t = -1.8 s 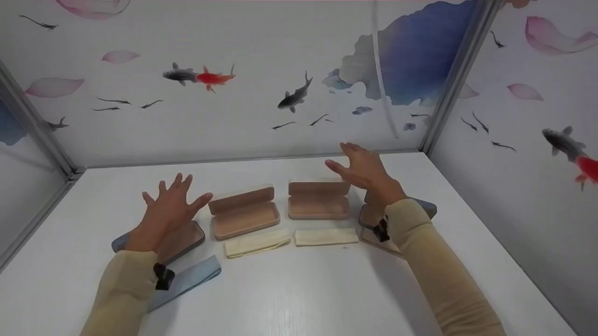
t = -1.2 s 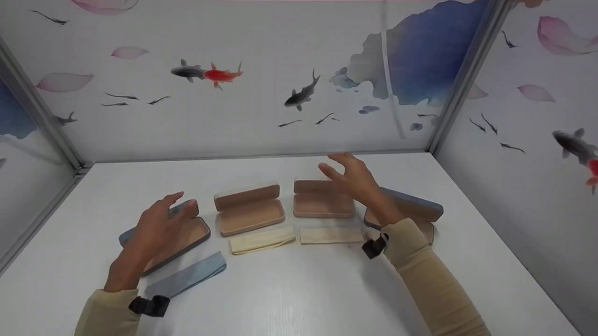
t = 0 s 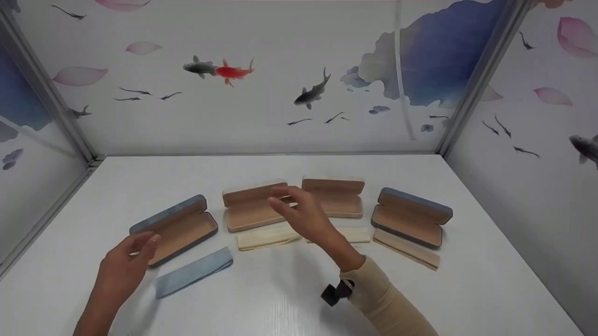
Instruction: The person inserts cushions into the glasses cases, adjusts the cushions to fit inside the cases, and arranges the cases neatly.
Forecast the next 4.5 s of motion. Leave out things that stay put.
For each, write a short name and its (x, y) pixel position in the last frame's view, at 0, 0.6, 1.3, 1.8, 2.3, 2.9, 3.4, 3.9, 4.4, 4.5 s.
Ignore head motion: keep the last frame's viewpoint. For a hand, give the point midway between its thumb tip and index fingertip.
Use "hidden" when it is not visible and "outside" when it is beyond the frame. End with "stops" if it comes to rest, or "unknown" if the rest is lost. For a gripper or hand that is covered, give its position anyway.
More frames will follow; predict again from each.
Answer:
light blue folded cloth: (194, 273) (194, 273) (194, 273) (194, 273) (195, 272) (193, 272) (192, 265) (183, 247) (179, 239) (178, 238)
left hand: (162, 233) (156, 256) (159, 271) (165, 275) (168, 280) (165, 277) (164, 270) (155, 255) (151, 250) (149, 250)
right hand: (275, 197) (244, 215) (226, 240) (228, 246) (228, 250) (228, 253) (227, 242) (220, 226) (214, 217) (214, 216)

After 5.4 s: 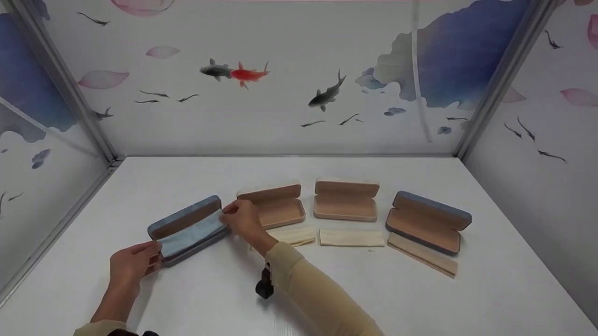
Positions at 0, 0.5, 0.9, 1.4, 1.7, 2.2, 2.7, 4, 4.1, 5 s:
left hand: (165, 245) (165, 247) (167, 248) (165, 249) (149, 244) (144, 219) (155, 231) (163, 233) (162, 234) (166, 240)
right hand: (227, 216) (227, 218) (228, 217) (228, 219) (227, 214) (222, 206) (217, 205) (218, 206) (218, 207) (225, 215)

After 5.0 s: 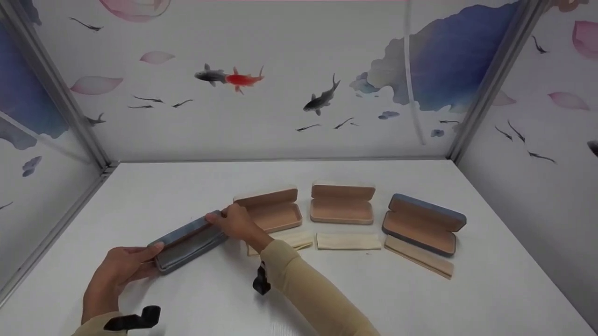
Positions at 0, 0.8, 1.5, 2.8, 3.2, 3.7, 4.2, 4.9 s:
left hand: (162, 247) (165, 252) (166, 255) (165, 253) (149, 234) (157, 213) (183, 212) (228, 206)
right hand: (222, 221) (225, 226) (220, 225) (223, 228) (226, 216) (238, 204) (267, 201) (307, 201)

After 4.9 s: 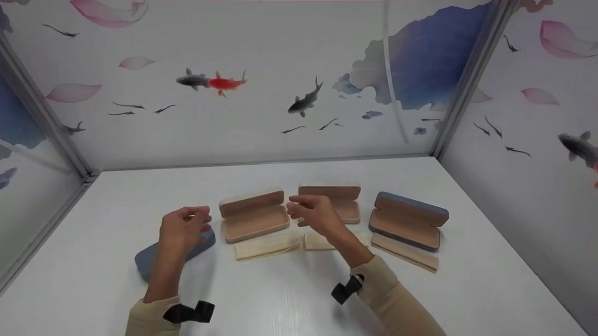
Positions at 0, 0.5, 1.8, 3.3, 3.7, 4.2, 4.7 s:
pale yellow folded cloth: (267, 246) (267, 246) (267, 245) (257, 227) (256, 218) stops
left hand: (213, 211) (229, 220) (246, 246) (236, 226) (234, 219) stops
right hand: (293, 202) (297, 213) (298, 237) (291, 219) (286, 209) stops

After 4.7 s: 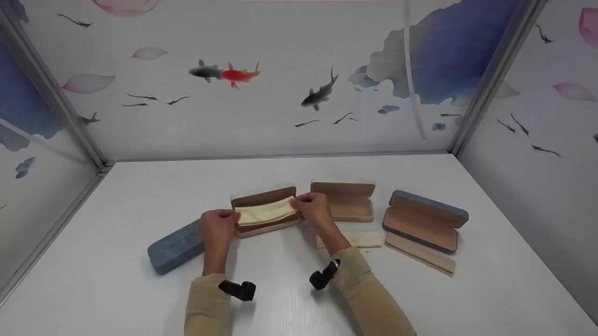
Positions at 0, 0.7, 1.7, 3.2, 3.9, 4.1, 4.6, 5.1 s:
left hand: (244, 214) (243, 218) (237, 211) (244, 194) (241, 200) (243, 205) (248, 210) (246, 216)
right hand: (297, 202) (298, 204) (303, 201) (297, 185) (294, 191) (293, 194) (296, 195) (296, 199)

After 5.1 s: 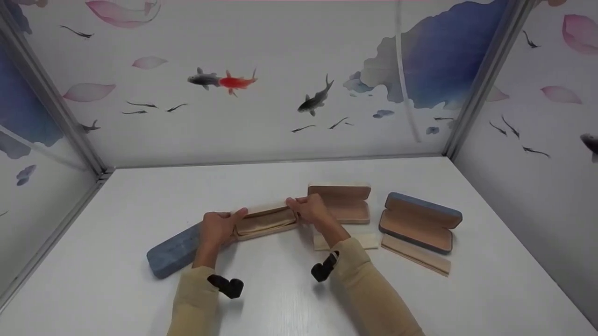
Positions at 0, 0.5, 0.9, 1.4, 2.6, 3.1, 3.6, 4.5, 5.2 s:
left hand: (244, 220) (245, 216) (245, 217) (246, 221) (246, 226) (245, 225) (239, 220) (274, 194) (315, 204)
right hand: (294, 202) (297, 210) (295, 212) (295, 212) (297, 212) (297, 212) (302, 207) (335, 195) (371, 206)

